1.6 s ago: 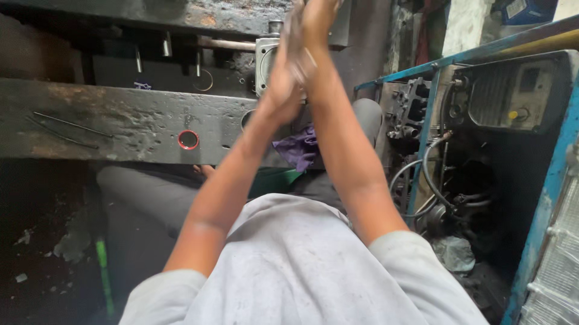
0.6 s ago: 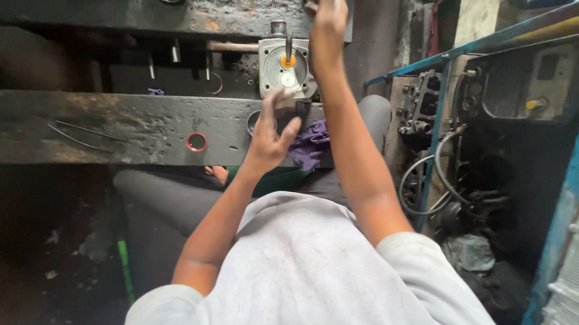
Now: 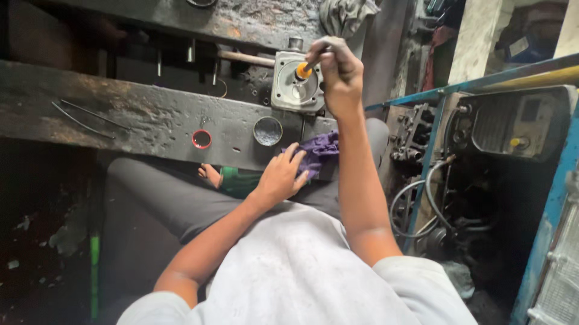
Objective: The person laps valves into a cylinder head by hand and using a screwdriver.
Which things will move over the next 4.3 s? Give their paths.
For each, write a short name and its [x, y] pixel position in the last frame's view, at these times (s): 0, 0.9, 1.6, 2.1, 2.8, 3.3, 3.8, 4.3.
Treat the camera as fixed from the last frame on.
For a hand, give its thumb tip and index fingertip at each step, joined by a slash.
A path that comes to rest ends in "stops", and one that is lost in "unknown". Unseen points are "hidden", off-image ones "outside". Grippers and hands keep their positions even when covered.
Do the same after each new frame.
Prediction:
wooden valve lapping stick with orange suction cup and valve: [311, 64] [407, 43] [357, 125] [366, 127] [432, 109] [339, 64] [337, 60] [313, 65]
purple rag: [312, 153] [307, 161] [301, 146] [301, 156] [310, 171] [300, 177] [298, 178] [297, 182]
left hand: [308, 174]/[303, 152] [296, 166]/[292, 166] [304, 154]/[306, 162] [319, 172]/[315, 168] [309, 161]/[305, 158] [302, 165]/[300, 162] [296, 169]/[301, 155] [317, 150]/[309, 163]
right hand: [318, 55]/[310, 51] [382, 43]/[380, 44] [341, 126]/[336, 136] [360, 127]/[352, 137] [411, 101]/[404, 105] [327, 64]/[332, 63] [323, 59]/[329, 60] [302, 70]/[310, 61]

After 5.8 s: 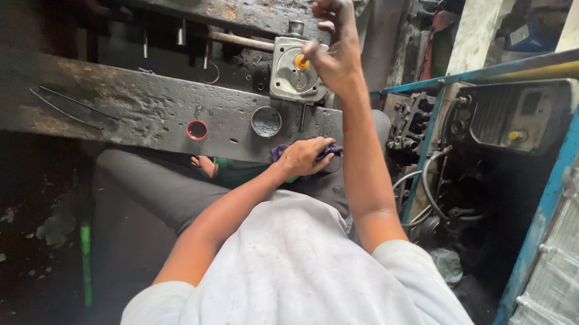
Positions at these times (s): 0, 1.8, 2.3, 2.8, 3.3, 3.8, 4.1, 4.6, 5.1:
left hand: [332, 158]/[331, 143] [288, 30]/[303, 33] unknown
right hand: [301, 41]/[318, 33] [312, 32]/[302, 35] [312, 40]/[299, 45] unknown

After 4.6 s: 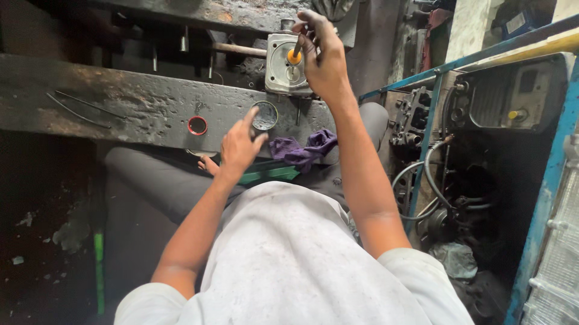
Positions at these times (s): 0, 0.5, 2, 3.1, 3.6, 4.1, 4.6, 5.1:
wooden valve lapping stick with orange suction cup and valve: [298, 49] [297, 42] [296, 38] stops
left hand: [266, 137]/[257, 106] [276, 75]/[282, 47] stops
right hand: [299, 38]/[303, 15] [304, 31]/[311, 6] [296, 29]/[305, 4] [299, 30]/[311, 4] [297, 32]/[309, 6] stops

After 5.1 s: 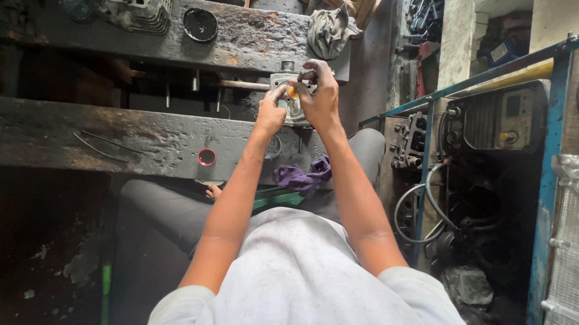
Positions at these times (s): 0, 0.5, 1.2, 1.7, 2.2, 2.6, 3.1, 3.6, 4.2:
left hand: [280, 112]/[284, 87] [280, 112]/[284, 86] [280, 112]/[283, 86] [278, 109]/[283, 86] [278, 112]/[285, 84] [278, 112]/[284, 86] [275, 111]/[285, 86] [282, 123]/[289, 104] [315, 179]/[320, 167]
right hand: [297, 82]/[305, 63] [296, 82]/[304, 62] [297, 81]/[309, 57] [302, 78]/[304, 63] [304, 76]/[306, 61] [297, 78]/[306, 69] [305, 73]/[302, 58] [296, 80]/[292, 69] [283, 71]/[295, 54]

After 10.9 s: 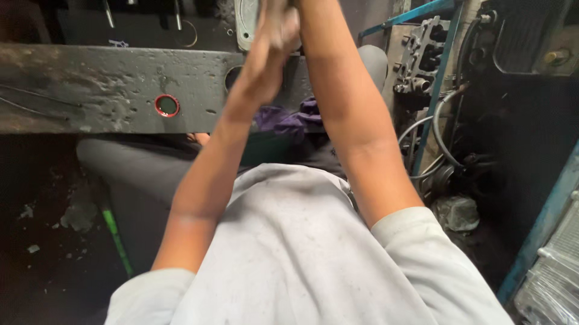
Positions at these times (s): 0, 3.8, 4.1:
left hand: [277, 26]/outside [256, 130]/[235, 96] [257, 129]/[236, 99]

